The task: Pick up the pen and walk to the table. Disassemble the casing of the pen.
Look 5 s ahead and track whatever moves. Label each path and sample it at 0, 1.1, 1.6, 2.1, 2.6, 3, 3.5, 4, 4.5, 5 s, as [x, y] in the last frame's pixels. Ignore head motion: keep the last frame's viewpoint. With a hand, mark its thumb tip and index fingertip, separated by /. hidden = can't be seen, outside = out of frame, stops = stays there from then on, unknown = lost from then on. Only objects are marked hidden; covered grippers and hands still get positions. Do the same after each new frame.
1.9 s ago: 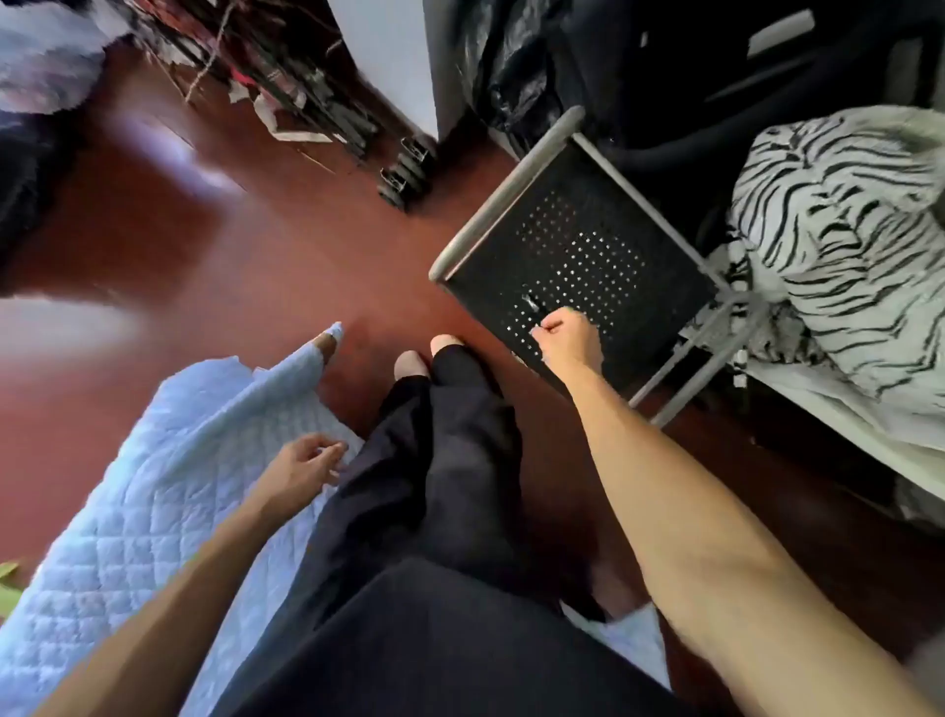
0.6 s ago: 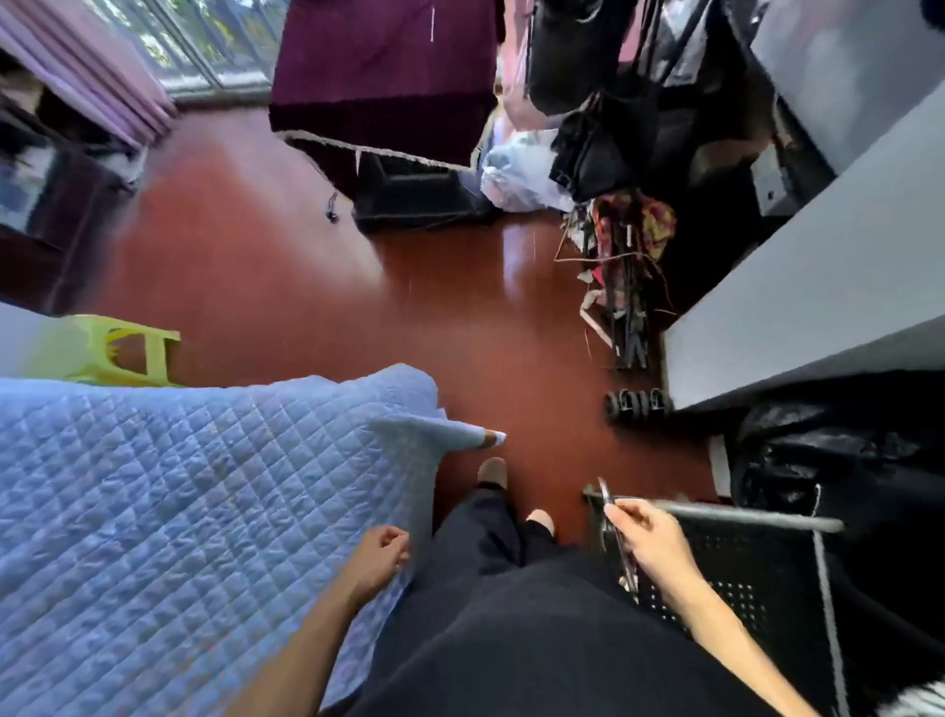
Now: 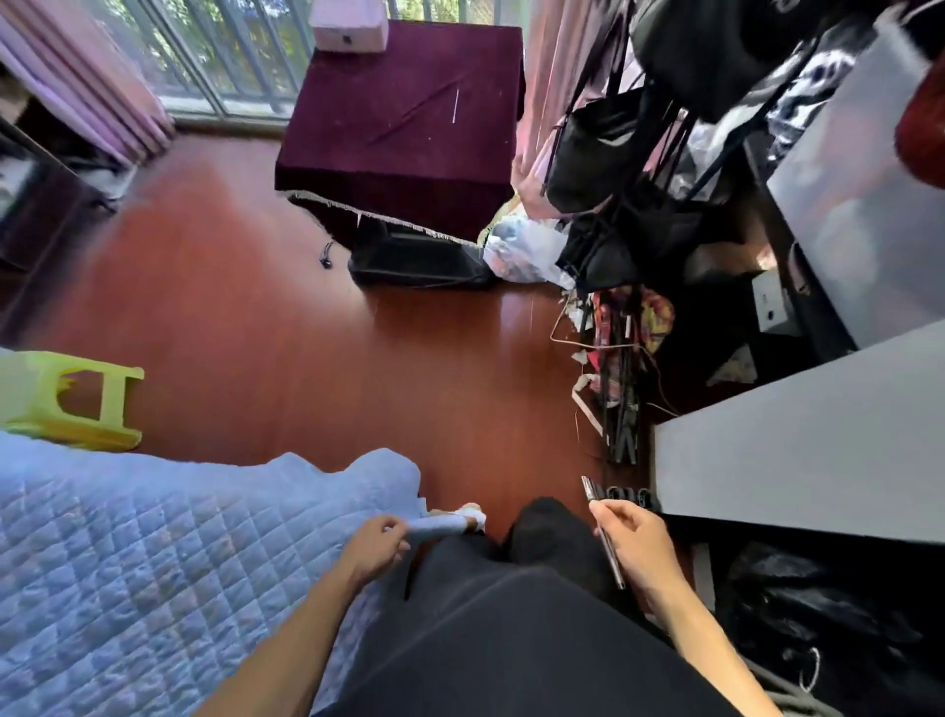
clear pen barrel with black grip: [604, 534] [488, 218] [452, 146] [429, 90] [396, 92] [391, 126] [390, 133] [388, 117] stops
clear pen cap with black clip: [589, 489] [467, 200] [437, 130] [420, 75] [400, 80] [397, 118] [396, 121] [397, 107] stops
left hand: [401, 537]/[405, 551] [355, 344]/[366, 350] [322, 187]/[328, 192] [299, 176]/[304, 178] [347, 108]/[350, 113] [387, 113]/[394, 122] [389, 123]/[397, 125] [392, 114]/[397, 119] [391, 108]/[399, 115] [393, 105]/[400, 114]
right hand: [592, 508]/[588, 514] [480, 215]/[477, 214] [445, 144]/[441, 141] [424, 85]/[421, 84] [398, 86]/[395, 88] [395, 123]/[394, 128] [395, 131]/[393, 132] [399, 105]/[400, 109] [399, 113]/[398, 118] [401, 109]/[400, 118]

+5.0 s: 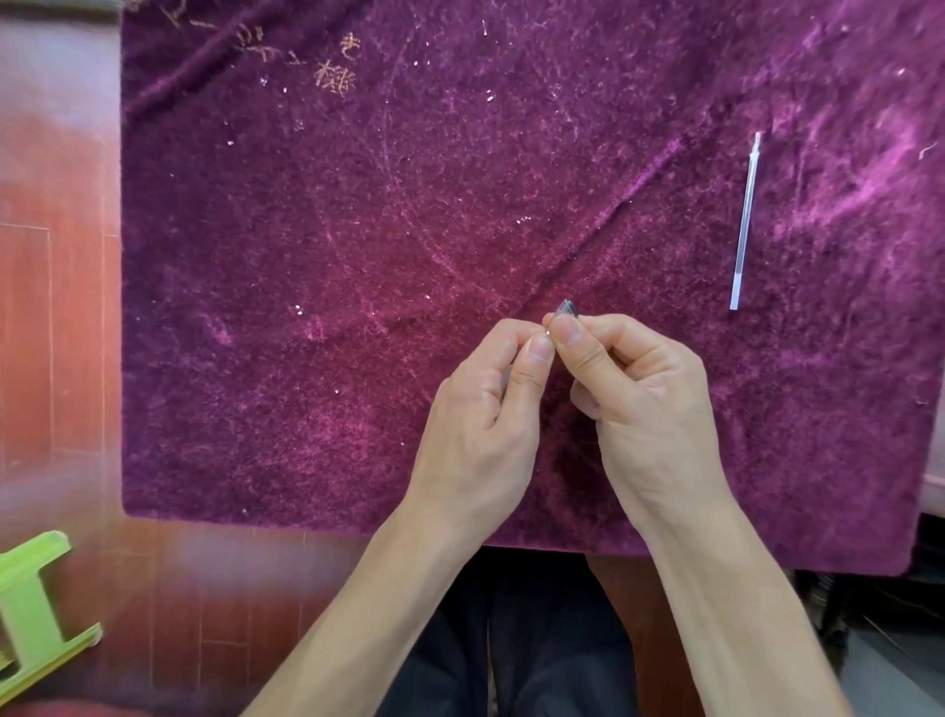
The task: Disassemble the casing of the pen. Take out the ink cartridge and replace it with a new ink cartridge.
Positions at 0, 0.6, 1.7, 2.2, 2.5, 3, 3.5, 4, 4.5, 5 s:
clear pen barrel with black grip: [524, 362] [481, 324] [478, 294] [486, 304] [533, 328] [554, 341] [554, 358] [564, 365] [563, 359] [563, 353]
clear pen cap with black clip: [565, 313] [542, 206] [514, 134] stops
small silver pen tip cone: hidden [485, 285] [484, 252] [494, 260] [559, 279] [583, 301] [581, 311] [592, 323] [589, 316] [592, 306]
left hand: [543, 332]/[568, 360] [480, 317]/[506, 319] [478, 284]/[509, 274] [486, 294]/[507, 298] [543, 322]/[554, 329] [555, 343]/[578, 363] [548, 355]/[583, 367] [557, 365]/[589, 383] [556, 358]/[590, 373] [555, 351]/[581, 354]
right hand: [572, 333]/[551, 337] [549, 193]/[535, 211] [527, 110]/[520, 120] [563, 185]/[537, 218] [544, 287]/[535, 307] [586, 288]/[554, 310] [618, 290]/[575, 294] [603, 307]/[579, 314] [614, 307]/[579, 306] [613, 295]/[582, 295]

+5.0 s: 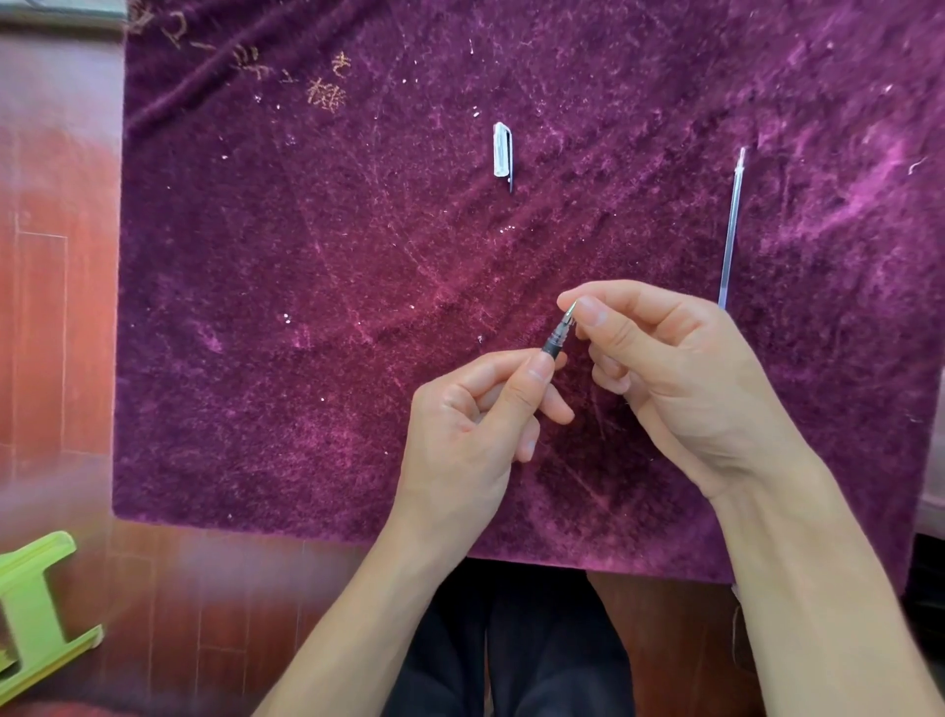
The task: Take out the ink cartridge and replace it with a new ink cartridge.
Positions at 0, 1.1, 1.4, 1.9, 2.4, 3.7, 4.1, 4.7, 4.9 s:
clear pen barrel with black grip: [540, 365] [491, 296] [479, 285] [473, 284] [480, 359] [498, 431] [503, 421] [507, 407] [503, 402]
small silver pen tip cone: [567, 319] [542, 158] stops
thin ink cartridge: hidden hidden hidden hidden hidden [515, 347] [587, 195] [706, 200] [701, 204]
left hand: [532, 363]/[560, 366] [484, 296]/[512, 290] [472, 285]/[501, 278] [465, 284]/[494, 277] [479, 314]/[512, 310] [495, 382]/[545, 388] [504, 366]/[552, 378] [509, 355]/[560, 365] [506, 349]/[554, 361]
right hand: [587, 309]/[559, 308] [559, 154]/[552, 144] [543, 157]/[536, 151] [542, 169]/[537, 152] [555, 242]/[540, 234] [535, 320]/[521, 322] [622, 124]/[615, 138] [691, 138]/[688, 143] [689, 143]/[692, 146]

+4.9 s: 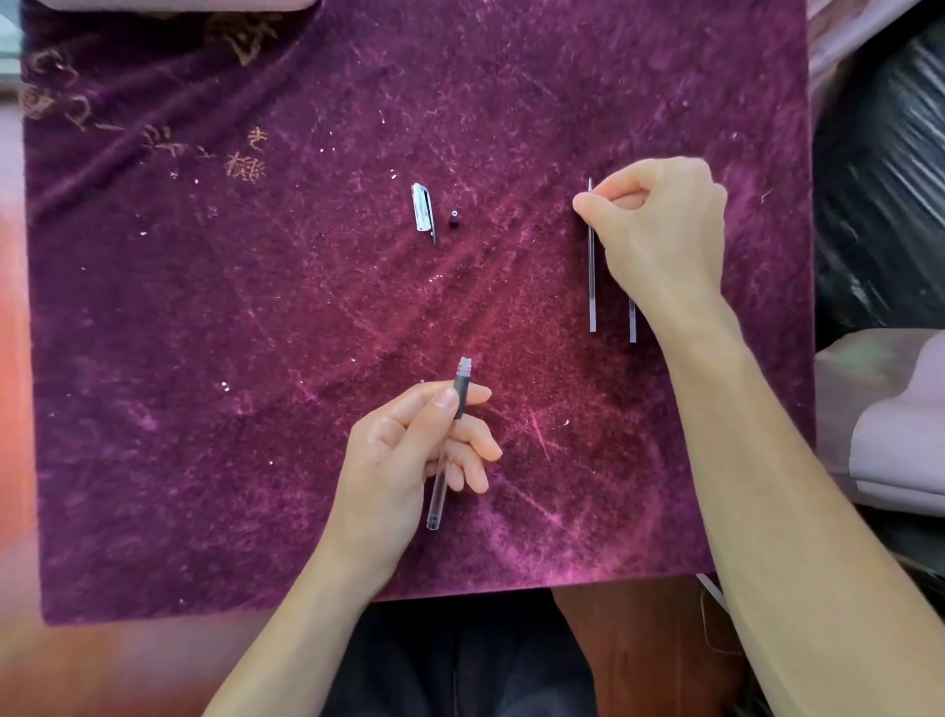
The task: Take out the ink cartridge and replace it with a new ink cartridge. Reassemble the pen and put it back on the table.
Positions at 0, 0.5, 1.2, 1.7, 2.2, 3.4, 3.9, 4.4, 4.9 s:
clear pen barrel with black grip: [449, 444] [451, 437] [460, 444] [451, 411] [450, 411] [464, 407] [444, 398] [416, 378] [403, 363]
thin ink cartridge: [632, 306] [632, 306] [635, 272] [532, 303] [530, 305] [498, 326] [457, 345] hidden hidden
left hand: [445, 393]/[491, 398] [447, 384]/[491, 388] [459, 389]/[498, 393] [442, 396]/[480, 393] [441, 397]/[477, 392] [458, 390]/[491, 388] [434, 387]/[469, 378] [403, 365]/[440, 358] [392, 351]/[428, 343]
right hand: [584, 192]/[588, 193] [652, 175]/[651, 187] [632, 192]/[638, 213] [578, 244]/[572, 269] [588, 248]/[579, 267] [534, 256]/[526, 269] [476, 336]/[463, 339] [482, 229]/[481, 214] [452, 214]/[457, 207]

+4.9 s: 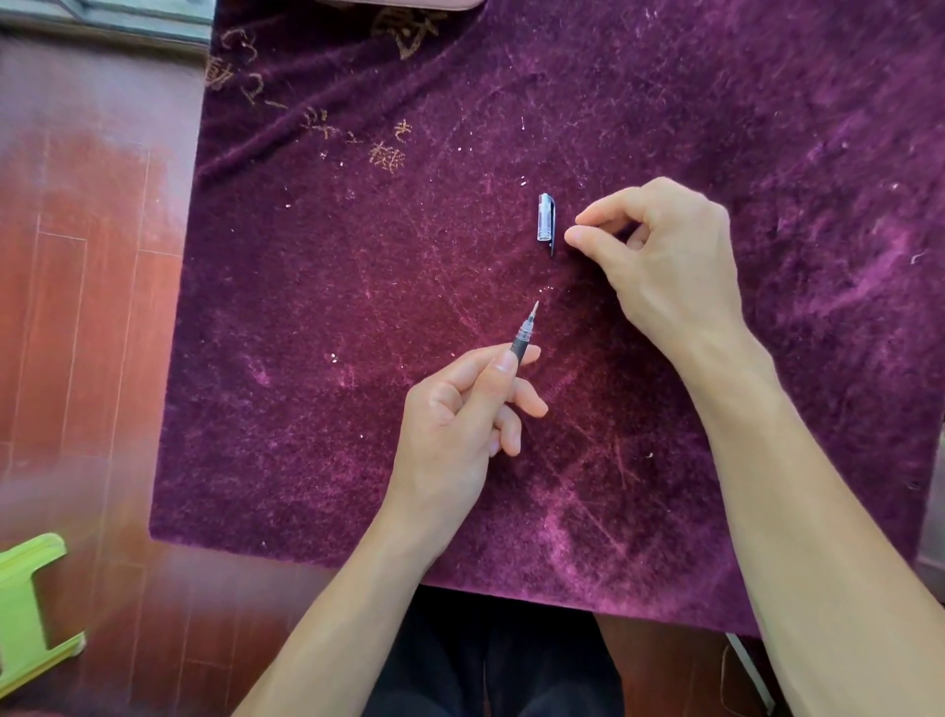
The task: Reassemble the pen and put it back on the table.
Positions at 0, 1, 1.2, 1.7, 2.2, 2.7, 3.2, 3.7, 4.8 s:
clear pen barrel with black grip: [509, 370] [533, 401] [532, 404] [525, 420] [532, 418] [540, 417] [537, 417] [537, 410] [528, 393]
small silver pen tip cone: [574, 228] [576, 329] [567, 340] [551, 372] [557, 379] [567, 379] [565, 374] [563, 367] [554, 356]
left hand: [503, 357]/[536, 354] [527, 390]/[559, 390] [524, 393]/[558, 391] [515, 411]/[546, 405] [522, 412]/[553, 402] [530, 410]/[563, 402] [530, 409]/[564, 406] [527, 403]/[561, 399] [526, 393]/[542, 369]
right hand: [576, 229]/[580, 222] [593, 329]/[581, 312] [587, 339]/[572, 320] [564, 377]/[554, 351] [566, 377]/[551, 381] [576, 374]/[558, 376] [581, 369]/[554, 364] [579, 369]/[548, 361] [554, 340]/[553, 360]

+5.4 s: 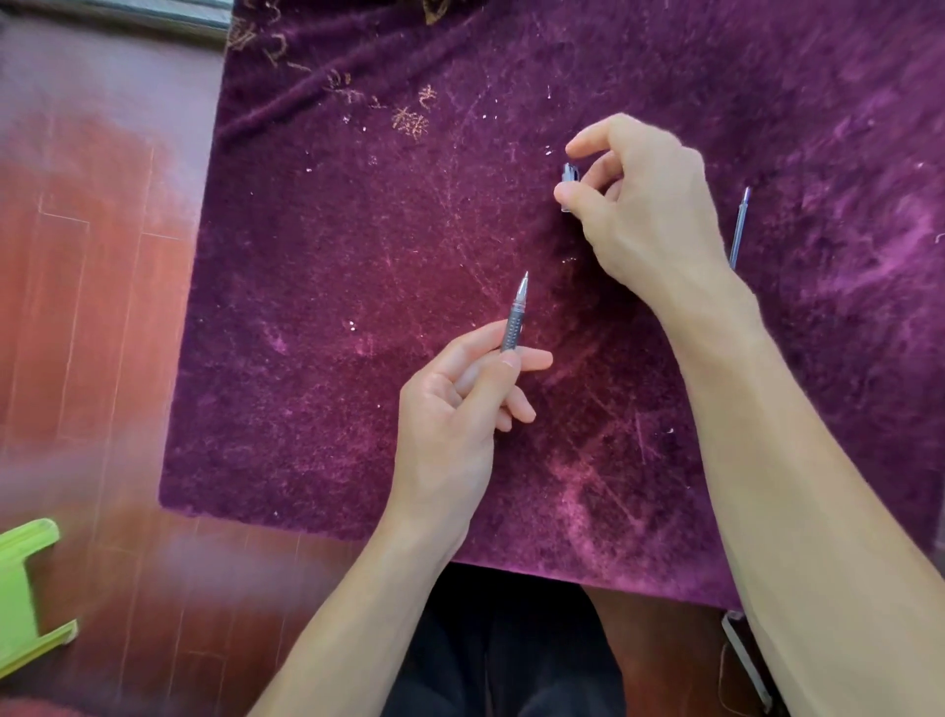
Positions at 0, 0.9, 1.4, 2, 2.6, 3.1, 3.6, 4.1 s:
clear pen barrel with black grip: [506, 352] [573, 382] [597, 395] [591, 399] [570, 447] [590, 300] [563, 234] [561, 232]
clear pen cap with black clip: [570, 186] [663, 302] [670, 334] [648, 344] [597, 394] [618, 226] [585, 162] [585, 164]
small silver pen tip cone: [523, 287] [621, 326] hidden hidden hidden hidden hidden hidden
left hand: [509, 358]/[520, 326] [568, 385]/[585, 370] [591, 398]/[609, 380] [583, 407]/[590, 397] [572, 454]/[571, 449] [604, 279]/[597, 285] [576, 207]/[565, 214] [578, 206]/[558, 206]
right hand: [565, 185]/[569, 156] [675, 291]/[677, 274] [682, 326]/[683, 304] [652, 346]/[656, 326] [602, 393]/[602, 364] [623, 445]/[611, 451] [608, 489]/[605, 486] [616, 481]/[610, 482]

